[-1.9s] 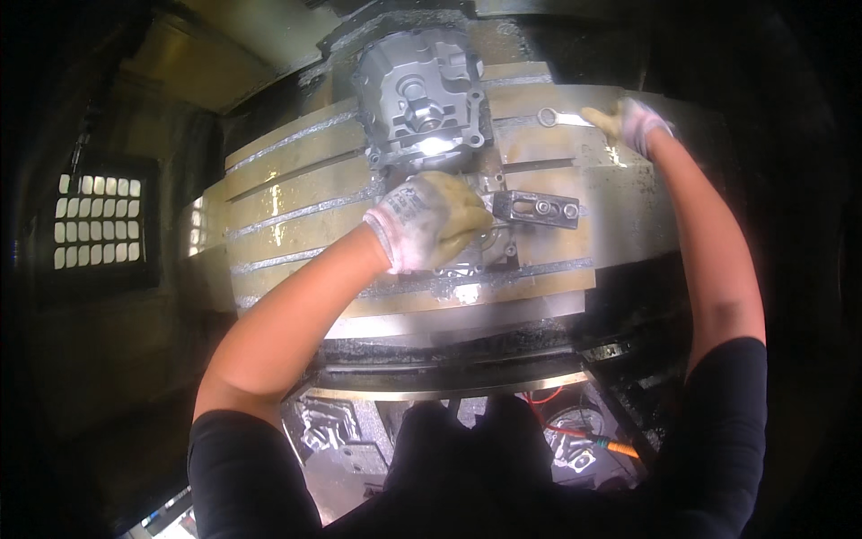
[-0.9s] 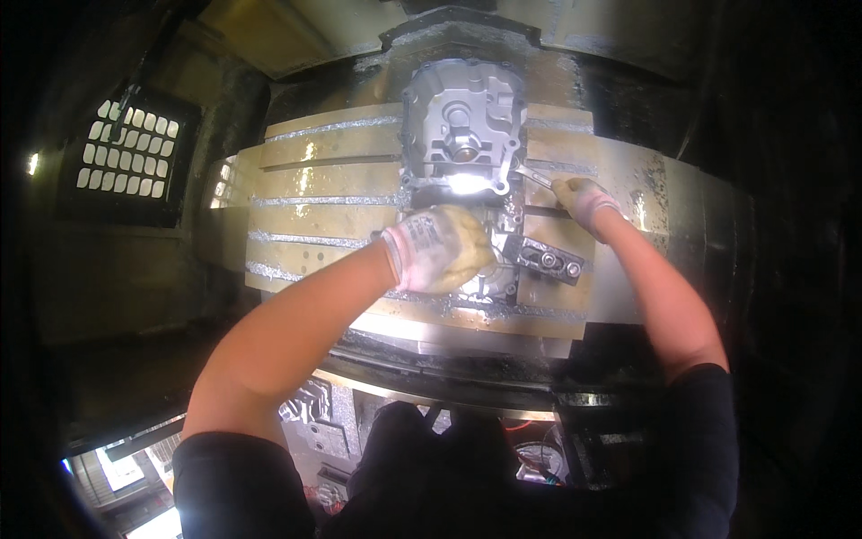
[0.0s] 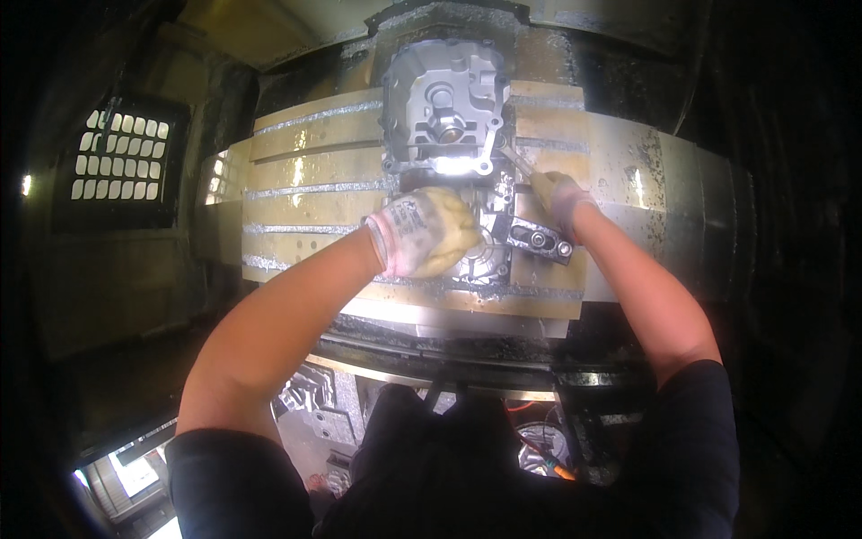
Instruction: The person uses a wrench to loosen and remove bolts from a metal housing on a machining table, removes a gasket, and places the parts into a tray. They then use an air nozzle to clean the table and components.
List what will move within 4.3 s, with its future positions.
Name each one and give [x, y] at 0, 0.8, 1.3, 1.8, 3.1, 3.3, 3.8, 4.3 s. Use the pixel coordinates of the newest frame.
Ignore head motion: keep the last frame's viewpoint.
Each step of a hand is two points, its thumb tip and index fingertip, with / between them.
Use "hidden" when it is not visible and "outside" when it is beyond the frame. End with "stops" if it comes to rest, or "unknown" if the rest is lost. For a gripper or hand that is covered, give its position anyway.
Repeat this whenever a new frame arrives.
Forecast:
steel combination wrench: [523, 164] [586, 231] [529, 297] [382, 323] [350, 220] [351, 170] [388, 168] [379, 133]
left hand: [456, 252]/[472, 240] [466, 243]/[470, 234] [387, 292]/[392, 270] [364, 356]/[376, 345] [315, 220]/[314, 215] [332, 190]/[332, 188] [374, 188]/[372, 197] [304, 108]/[322, 103]
right hand: [530, 187]/[537, 189] [597, 231]/[625, 232] [529, 313]/[508, 332] [395, 357]/[389, 382] [396, 218]/[397, 197] [396, 217]/[392, 197] [398, 219]/[394, 196] [399, 230]/[394, 201]

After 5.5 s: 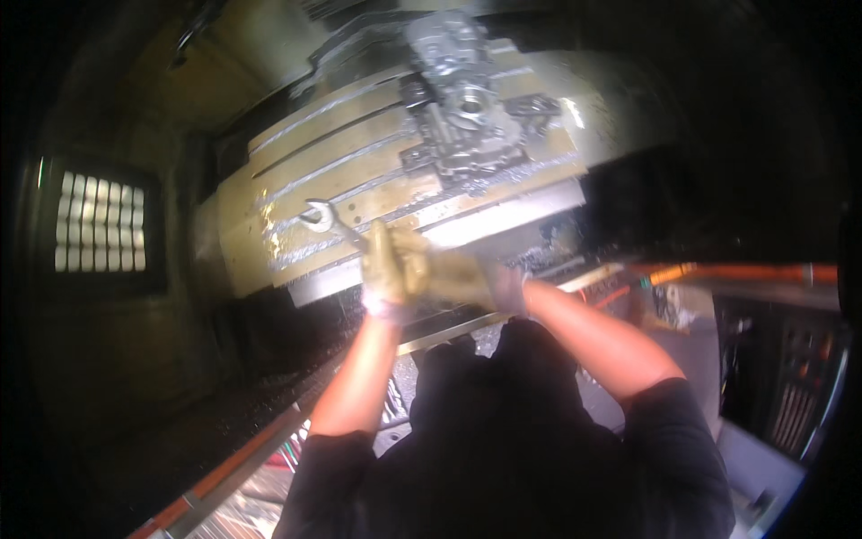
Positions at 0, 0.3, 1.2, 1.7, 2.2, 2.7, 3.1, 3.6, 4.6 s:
steel combination wrench: [350, 234] [596, 326] hidden hidden hidden hidden hidden hidden hidden
sliding machine door with window: hidden hidden hidden hidden [175, 398] [171, 438] [272, 510] outside [318, 475]
sliding machine door with window: hidden hidden [768, 263] [768, 263] [769, 283] [751, 330] [715, 473] [701, 533] [646, 422]
left hand: [392, 242]/[415, 252] [496, 294]/[490, 276] [411, 408]/[401, 405] [374, 370]/[367, 369] [197, 410]/[201, 388] [288, 439]/[300, 430] [490, 412]/[478, 413] [538, 418]/[521, 422] [396, 474]/[406, 483]
right hand: [434, 280]/[433, 274] [596, 348]/[578, 353] [707, 297]/[690, 299] [780, 359]/[770, 343] unknown

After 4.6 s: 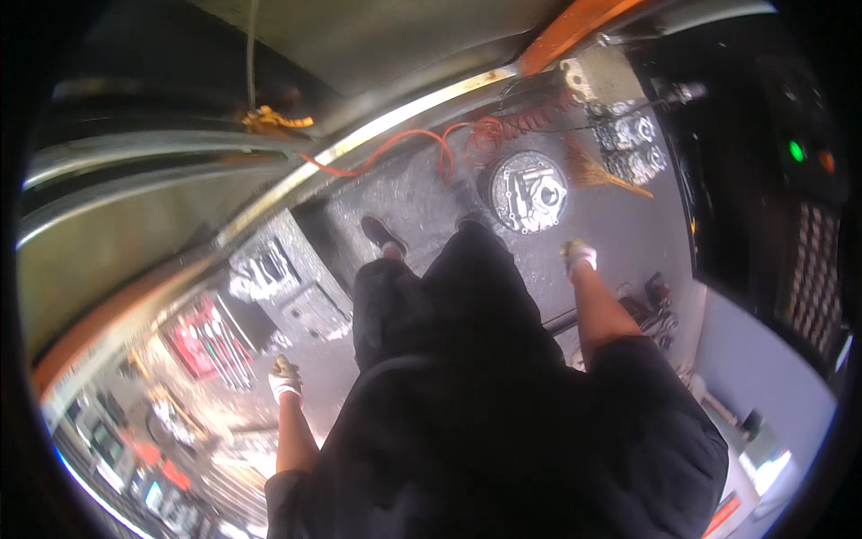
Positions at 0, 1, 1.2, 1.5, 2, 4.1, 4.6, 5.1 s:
small aluminium housing cover: [531, 193] [520, 174] [473, 210] [423, 352] [549, 517] [609, 480] [542, 501] [528, 493]
left hand: [277, 353]/[293, 365] [536, 451]/[546, 446] [591, 411]/[595, 411] [578, 418]/[586, 409] [562, 513]/[552, 510] [601, 482]/[603, 477] [534, 501]/[534, 496] [520, 490]/[519, 488]
right hand: [563, 241]/[564, 248] [470, 202]/[477, 208] [443, 236]/[456, 235] [419, 363]/[425, 350] [528, 522]/[529, 515] unknown

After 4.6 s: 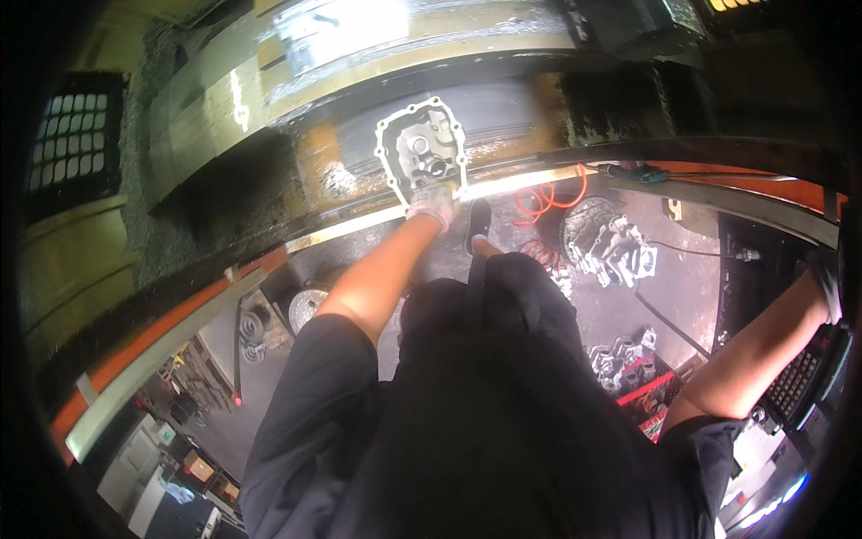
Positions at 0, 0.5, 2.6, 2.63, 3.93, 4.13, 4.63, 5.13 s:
small aluminium housing cover: [422, 151] [443, 145] [492, 139] [492, 139] [444, 154] [442, 152] [433, 153] [445, 149]
long steel combination wrench: hidden hidden [559, 87] [565, 93] [524, 138] [513, 82] outside outside
left hand: [454, 198]/[448, 193] [472, 191]/[464, 167] [465, 179]/[433, 187] [478, 173]/[445, 182] [430, 160]/[413, 175] [434, 157]/[418, 171] [429, 176]/[421, 177] [435, 161]/[420, 164]

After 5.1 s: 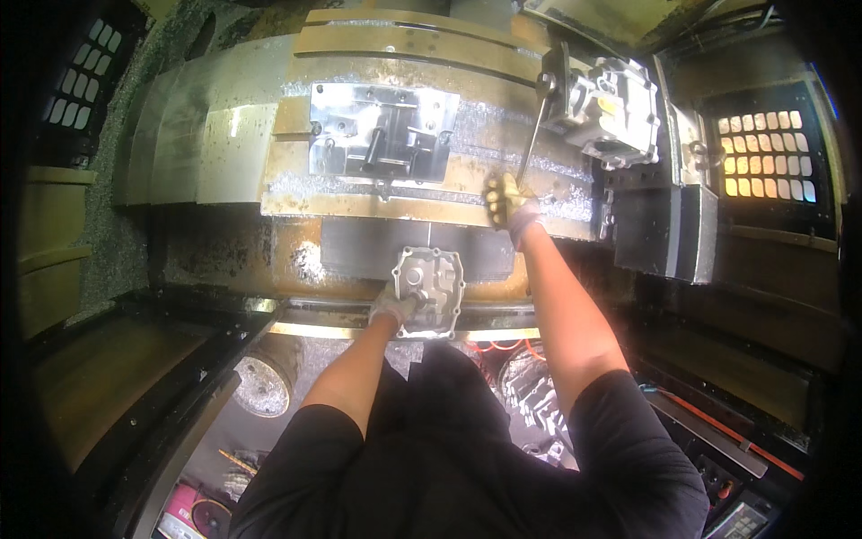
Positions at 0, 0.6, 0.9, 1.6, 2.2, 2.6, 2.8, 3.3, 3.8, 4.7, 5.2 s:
small aluminium housing cover: [428, 290] [421, 286] [419, 284] [412, 278] [407, 278] [407, 278] [405, 280] [412, 285] stops
long steel combination wrench: [531, 139] [536, 135] [528, 140] [548, 112] [561, 30] [495, 186] [483, 209] stops
large aluminium gearbox housing: [610, 112] [610, 112] [610, 112] [610, 112] [610, 112] [610, 112] [610, 112] [610, 112] [610, 112] [610, 112] [599, 96]
dark steel clamp plate: [555, 81] [555, 81] [555, 81] [555, 81] [555, 81] [555, 81] [555, 81] [555, 81] [551, 56] [513, 143] [505, 147]
left hand: [415, 298]/[398, 289] [413, 295]/[394, 287] [410, 293]/[385, 290] [400, 283]/[384, 296] [343, 316]/[337, 317] [350, 307]/[346, 320] [402, 261]/[396, 264] [519, 61]/[510, 84] [569, 73]/[529, 50] [518, 90]/[507, 101] [564, 87]/[561, 82]
right hand: [502, 171]/[492, 184] [515, 169]/[508, 196] [516, 167]/[508, 193] [609, 140]/[597, 148] [615, 35]/[616, 49] [528, 230]/[522, 231] [627, 184]/[630, 176] [652, 131]/[667, 117] [655, 132]/[669, 118] stops

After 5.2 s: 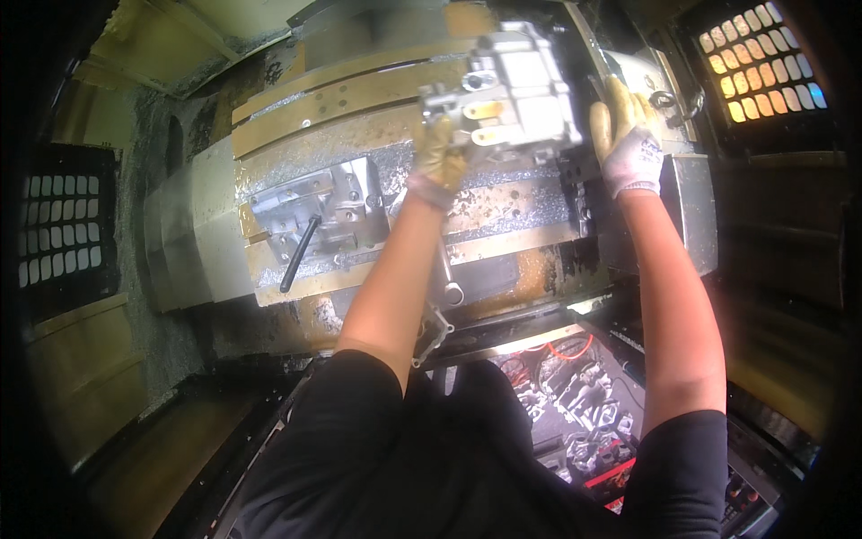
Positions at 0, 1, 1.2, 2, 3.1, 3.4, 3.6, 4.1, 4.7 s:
large aluminium gearbox housing: [505, 94] [123, 270] [370, 401] [513, 513] [534, 408] [537, 416] [551, 433] hidden hidden
teal air nozzle gun: hidden hidden hidden [644, 381] [644, 381] [644, 381] [644, 381] [644, 381] [549, 400]
left hand: [457, 106]/[462, 95] [280, 270]/[203, 185] [448, 382]/[440, 421] [395, 369]/[374, 364] [373, 473]/[356, 463] [368, 461]/[352, 453] [356, 448]/[346, 439] [323, 437]/[314, 428] [555, 452]/[563, 424]
right hand: [603, 104]/[616, 79] [463, 219]/[459, 173] [464, 398]/[460, 304] [524, 515]/[521, 517] [526, 416]/[527, 413] [531, 426]/[531, 424] [547, 417]/[542, 415] [606, 324]/[609, 323] [524, 392]/[529, 378]

